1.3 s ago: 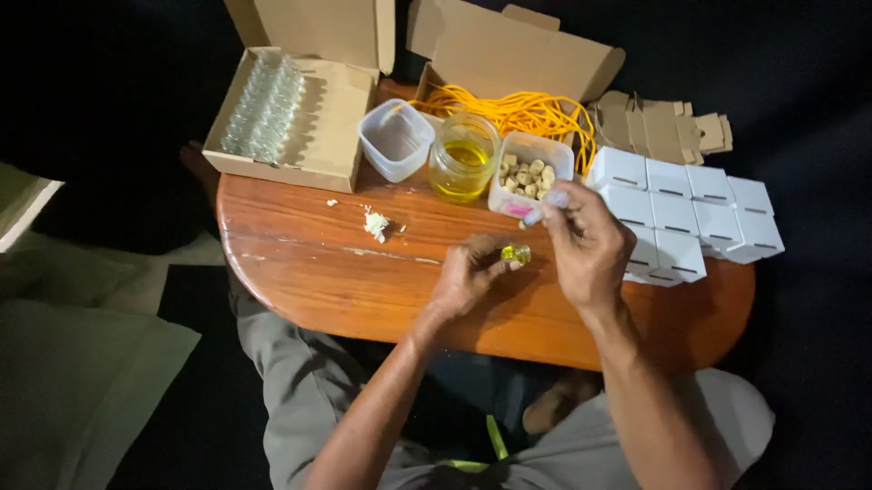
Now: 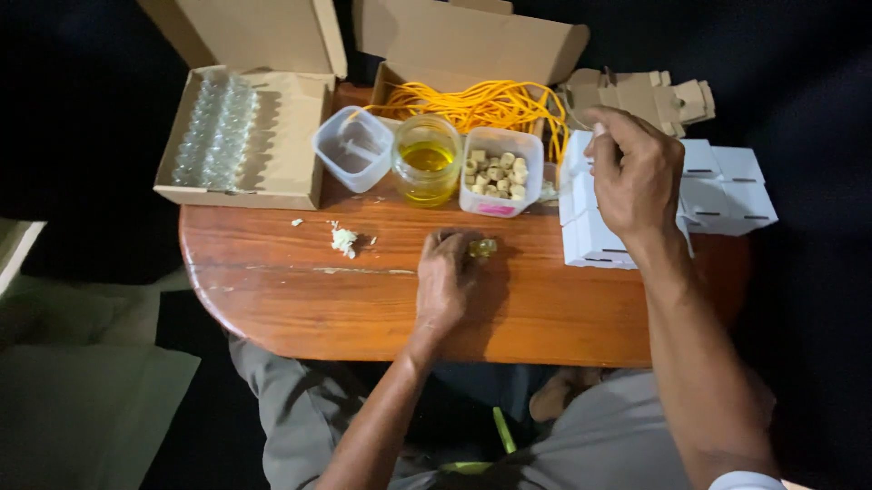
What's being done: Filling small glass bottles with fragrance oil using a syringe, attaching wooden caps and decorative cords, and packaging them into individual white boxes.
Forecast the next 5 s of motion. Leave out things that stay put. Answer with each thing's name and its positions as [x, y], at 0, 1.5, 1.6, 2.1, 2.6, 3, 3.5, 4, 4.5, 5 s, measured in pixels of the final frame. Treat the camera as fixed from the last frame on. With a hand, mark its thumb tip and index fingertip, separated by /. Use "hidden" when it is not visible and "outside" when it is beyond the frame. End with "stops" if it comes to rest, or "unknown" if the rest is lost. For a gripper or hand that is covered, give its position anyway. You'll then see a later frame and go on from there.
small glass bottle of yellow oil: [482, 249] [485, 249] [484, 248] [486, 254] [489, 263] [491, 267] [492, 263] [494, 266] stops
small translucent plastic stopper: hidden hidden hidden hidden hidden hidden [531, 235] [503, 259] stops
left hand: [486, 261]/[482, 243] [493, 265]/[487, 242] [493, 264]/[485, 241] [494, 261]/[488, 246] [503, 271]/[478, 272] [503, 275]/[494, 263] [503, 271]/[494, 251] [503, 275]/[499, 257] stops
right hand: [604, 128]/[584, 116] [518, 264]/[511, 264] [534, 254]/[524, 248] [548, 175]/[549, 182] [537, 184]/[549, 190] [538, 185]/[549, 188] [529, 241]/[521, 233] [511, 257]/[498, 249] [508, 259]/[500, 248] [501, 261]/[501, 254]

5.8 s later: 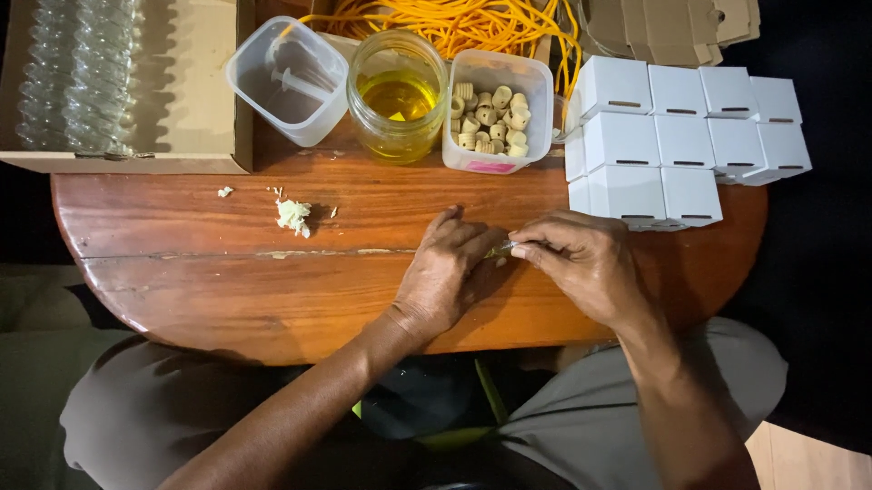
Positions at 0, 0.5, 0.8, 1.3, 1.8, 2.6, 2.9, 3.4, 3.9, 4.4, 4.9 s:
small glass bottle of yellow oil: [497, 252] [500, 255] [488, 241] [487, 240] [488, 238] [467, 252] [481, 251] [487, 258] [484, 243] [477, 251] [432, 214]
crumpled white tissue wad: [293, 215] [293, 215] [293, 215] [293, 215] [293, 215] [434, 231] hidden hidden hidden [284, 174] [284, 174]
small translucent plastic stopper: [510, 245] [509, 246] [496, 234] [490, 228] [492, 226] hidden hidden hidden [486, 237] [456, 219] [428, 201]
left hand: [509, 260]/[506, 236] [512, 265]/[510, 240] [497, 249]/[501, 226] [498, 241]/[493, 221] [496, 242]/[488, 209] [418, 265]/[435, 216] [487, 275]/[497, 226] [464, 282]/[476, 269] [294, 221]/[293, 167] [477, 279]/[478, 218] [447, 224]/[432, 208]
right hand: [514, 249]/[508, 245] [517, 251]/[510, 250] [501, 260]/[495, 229] [488, 255]/[493, 211] [485, 257]/[487, 210] [470, 265]/[471, 239] [477, 262]/[483, 229] [475, 263]/[480, 229] [473, 251]/[476, 228] [481, 250]/[473, 221] [448, 293]/[464, 253]

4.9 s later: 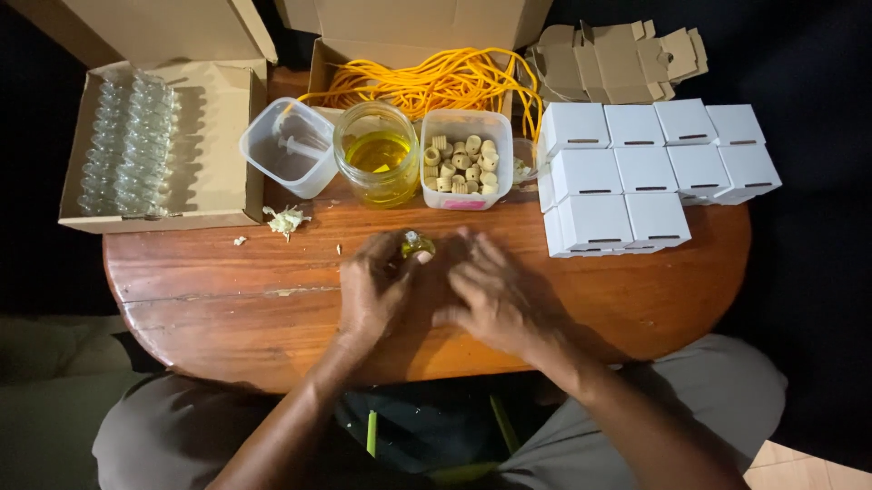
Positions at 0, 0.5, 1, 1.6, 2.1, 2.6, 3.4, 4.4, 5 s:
small glass bottle of yellow oil: [416, 248] [421, 250] [428, 250] [437, 250] [435, 248] [435, 248] [432, 243] [459, 341] [375, 252]
small translucent plastic stopper: [411, 237] [417, 241] [427, 241] [437, 239] [436, 235] [438, 234] [433, 237] hidden hidden
left hand: [429, 256]/[416, 243] [434, 256]/[422, 240] [441, 259]/[424, 246] [448, 257]/[435, 242] [443, 253]/[437, 237] [446, 254]/[439, 235] [440, 246]/[435, 231] [440, 319]/[457, 313] [389, 256]/[400, 246]
right hand: [430, 318]/[443, 281] [444, 292]/[449, 296] [469, 273]/[443, 260] [475, 248]/[457, 240] [433, 160]/[425, 156] [453, 161]/[450, 157] [460, 161]/[442, 147] [467, 268]/[455, 251] [470, 270]/[455, 254]

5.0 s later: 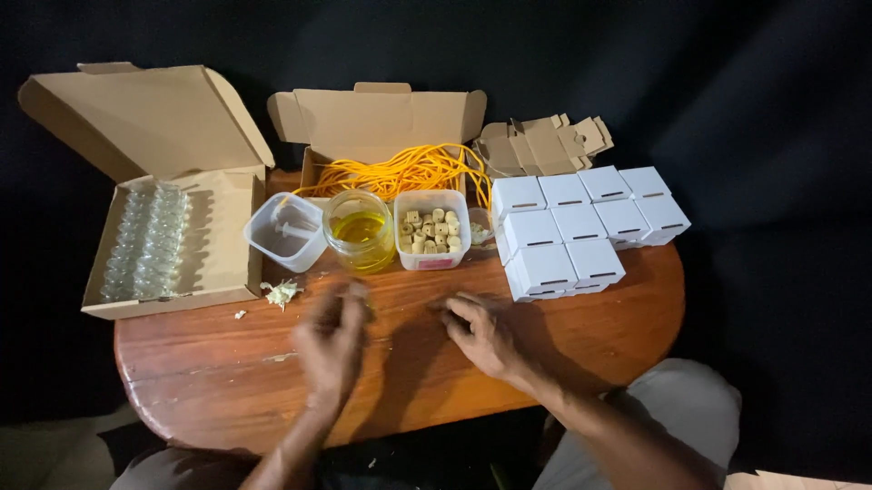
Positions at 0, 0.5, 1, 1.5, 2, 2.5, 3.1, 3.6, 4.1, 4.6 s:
small glass bottle of yellow oil: [360, 308] [436, 379] [440, 372] [350, 309] [442, 394] [418, 367] [388, 338] [428, 360] [396, 324] [369, 327]
left hand: [372, 309]/[382, 301] [412, 341]/[413, 334] [442, 371]/[433, 373] [366, 308]/[373, 294] [438, 381]/[432, 393] [433, 368]/[432, 376] [369, 332]/[375, 332] [435, 357]/[440, 362] [392, 320]/[394, 317] [372, 308]/[385, 304]

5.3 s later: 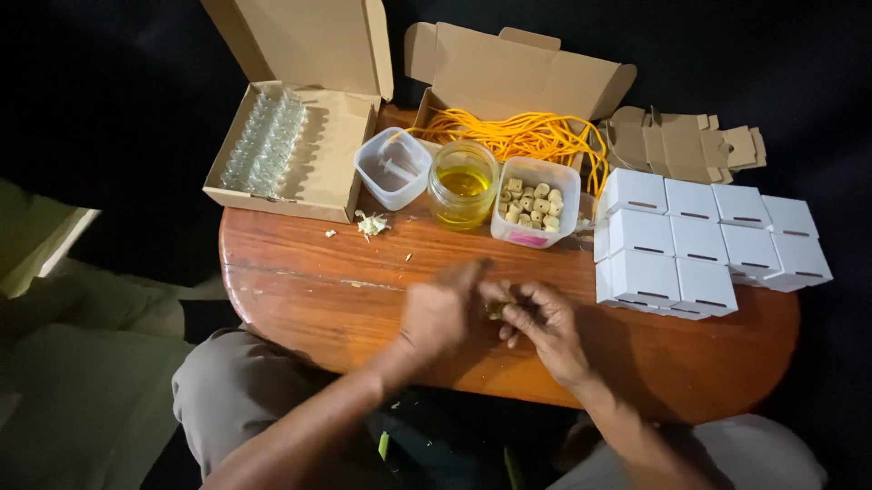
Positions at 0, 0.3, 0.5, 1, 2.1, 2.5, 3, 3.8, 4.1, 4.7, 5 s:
small glass bottle of yellow oil: [497, 305] [500, 296] [499, 296] [498, 298] [506, 293] [505, 293] [499, 297] [514, 292] [518, 289] [518, 285] [513, 289]
crumpled white tissue wad: [371, 225] [375, 225] [376, 234] [381, 260] [521, 296] [497, 284] [497, 293] [500, 300] [502, 304] [493, 288] [489, 282]
small translucent plastic stopper: hidden [506, 281] [503, 284] [500, 286] [508, 281] [503, 279] [496, 278] [513, 279] [517, 277] [528, 272] [516, 277]
left hand: [480, 298]/[482, 260] [389, 241]/[396, 232] [386, 246]/[391, 237] [398, 288]/[397, 280] [525, 341]/[527, 320] [488, 286]/[488, 285] [498, 291]/[495, 287] [498, 303]/[496, 303] [501, 309]/[498, 309] [490, 298]/[491, 298] [487, 287]/[484, 283]
right hand: [505, 307]/[502, 301] [507, 304]/[507, 291] [504, 305]/[503, 292] [502, 306]/[506, 293] [512, 300]/[520, 302] [524, 288]/[510, 278] [495, 309]/[496, 284] [494, 304]/[498, 291] [501, 301]/[501, 290] [529, 283]/[514, 266] [507, 297]/[496, 277]

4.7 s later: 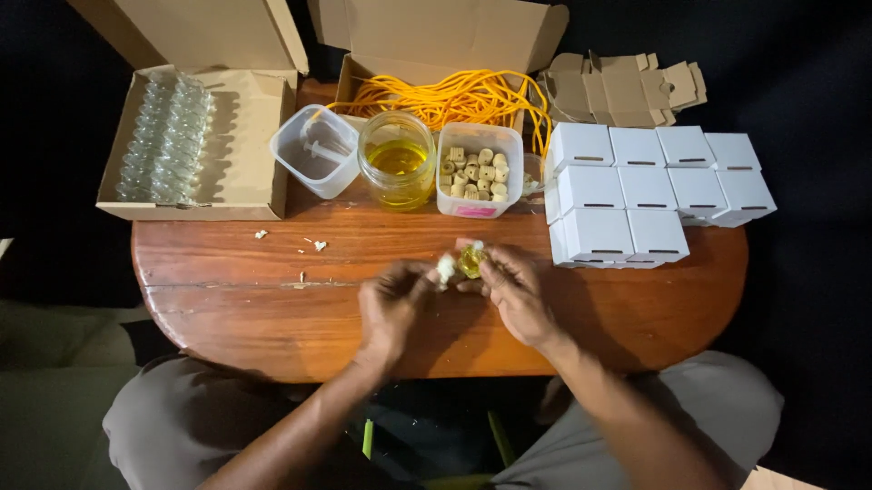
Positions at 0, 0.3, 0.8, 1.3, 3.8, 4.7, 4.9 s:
small glass bottle of yellow oil: [470, 261] [465, 267] [470, 260] [477, 254] [450, 264] [434, 247] [426, 238]
crumpled white tissue wad: [446, 268] [440, 262] [450, 287] [416, 286] [222, 276] stops
small translucent plastic stopper: [478, 246] [466, 254] [472, 245] [478, 238] [441, 259] [437, 242] [428, 232]
left hand: [444, 279]/[445, 278] [439, 267]/[437, 263] [444, 289]/[447, 283] [417, 314]/[427, 267] unknown
right hand: [481, 258]/[464, 241] [460, 276]/[447, 256] [478, 263]/[476, 248] [484, 257]/[480, 243] [450, 270]/[451, 255] [508, 244]/[492, 245] [521, 166]/[504, 154]

